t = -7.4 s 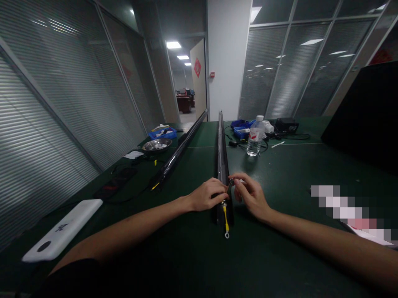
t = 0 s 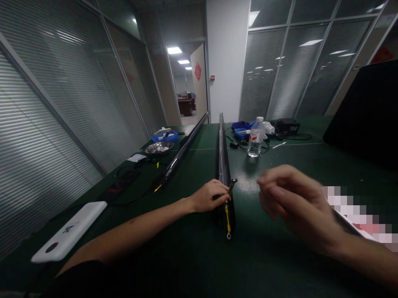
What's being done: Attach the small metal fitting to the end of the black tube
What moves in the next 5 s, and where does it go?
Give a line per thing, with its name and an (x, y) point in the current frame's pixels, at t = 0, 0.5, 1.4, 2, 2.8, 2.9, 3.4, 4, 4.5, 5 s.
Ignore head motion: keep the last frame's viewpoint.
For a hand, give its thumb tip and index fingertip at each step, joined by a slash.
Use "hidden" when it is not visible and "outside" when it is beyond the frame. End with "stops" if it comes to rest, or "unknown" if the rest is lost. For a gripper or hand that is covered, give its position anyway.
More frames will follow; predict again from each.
small metal wrench: (232, 185) (232, 186) (234, 191) stops
right hand: (264, 191)/(253, 186) (238, 183)/(232, 180) (239, 186)/(232, 184) (240, 188)/(233, 187) stops

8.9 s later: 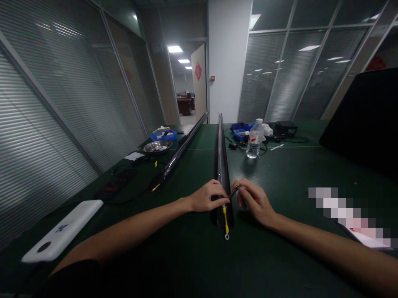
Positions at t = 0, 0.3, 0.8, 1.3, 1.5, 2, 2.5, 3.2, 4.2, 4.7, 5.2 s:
right hand: (239, 189)/(232, 192) (239, 189)/(234, 194) (240, 188)/(235, 195) (238, 187)/(231, 186) (239, 187)/(231, 184) (238, 188)/(230, 183) (234, 192)/(226, 186) (230, 194)/(231, 200) (230, 193)/(226, 195) (229, 195)/(227, 197) (230, 195)/(228, 199)

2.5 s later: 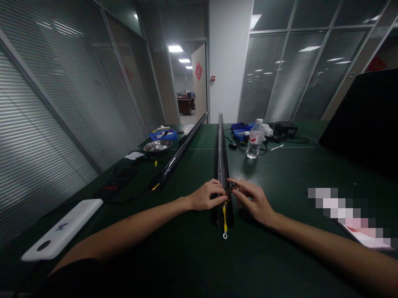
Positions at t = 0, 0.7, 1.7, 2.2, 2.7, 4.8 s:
right hand: (234, 192)/(226, 185) (230, 194)/(230, 200) (230, 193)/(226, 194) (229, 195)/(227, 197) (229, 194)/(228, 199) (229, 192)/(226, 194)

